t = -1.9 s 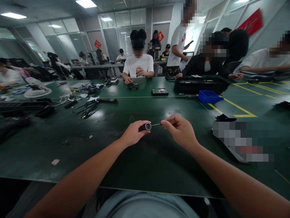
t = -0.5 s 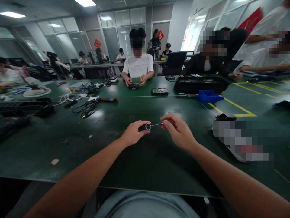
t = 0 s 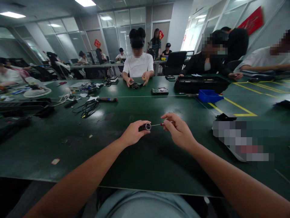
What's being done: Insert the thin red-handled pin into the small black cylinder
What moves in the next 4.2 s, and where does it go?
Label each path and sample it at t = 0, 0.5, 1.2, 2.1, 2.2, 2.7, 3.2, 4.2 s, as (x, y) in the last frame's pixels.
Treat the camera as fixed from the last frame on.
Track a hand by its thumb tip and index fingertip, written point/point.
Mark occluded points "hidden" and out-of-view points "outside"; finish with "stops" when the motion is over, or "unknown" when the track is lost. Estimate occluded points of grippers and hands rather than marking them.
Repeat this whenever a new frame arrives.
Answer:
right hand: (165, 121)/(161, 119) (165, 120)/(163, 118) (169, 114)/(165, 117) (164, 120)/(162, 122) (165, 120)/(162, 119) (163, 121)/(161, 119) (165, 121)/(161, 117) (169, 113)/(166, 118)

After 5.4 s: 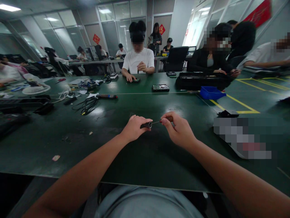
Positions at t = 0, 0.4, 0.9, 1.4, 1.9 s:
thin red-handled pin: (160, 122) (161, 122) (160, 122) (162, 120) (164, 118)
small round metal insert: hidden (149, 123) (150, 125) (155, 127) (155, 127)
left hand: (150, 129)/(153, 121) (149, 128)/(151, 120) (150, 129)/(152, 121) (148, 124)/(148, 117) (153, 126)/(153, 122)
right hand: (163, 119)/(161, 120) (164, 118)/(163, 120) (163, 119)/(162, 120) (164, 117)/(164, 119) (167, 115)/(166, 116)

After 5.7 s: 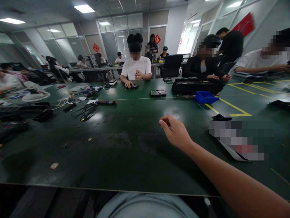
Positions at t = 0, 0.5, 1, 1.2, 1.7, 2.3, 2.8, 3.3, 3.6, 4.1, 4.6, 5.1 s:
small black cylinder with silver rim: hidden hidden hidden (67, 113) (143, 121) (145, 127) stops
right hand: (161, 121)/(160, 123) (159, 122)/(158, 123) (157, 124)/(157, 124) (158, 124)/(156, 123) (158, 125)/(160, 129) (164, 119)/(162, 118) (160, 120)/(165, 125) (161, 122)/(159, 125) (162, 123)/(159, 119) (163, 119)/(162, 120) (166, 114)/(165, 118) (162, 119)/(163, 123)

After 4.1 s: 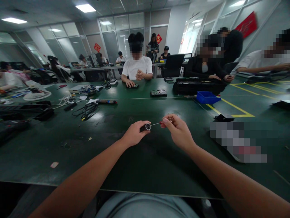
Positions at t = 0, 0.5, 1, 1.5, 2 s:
right hand: (164, 119)/(163, 120) (167, 114)/(166, 118) (163, 119)/(164, 123) stops

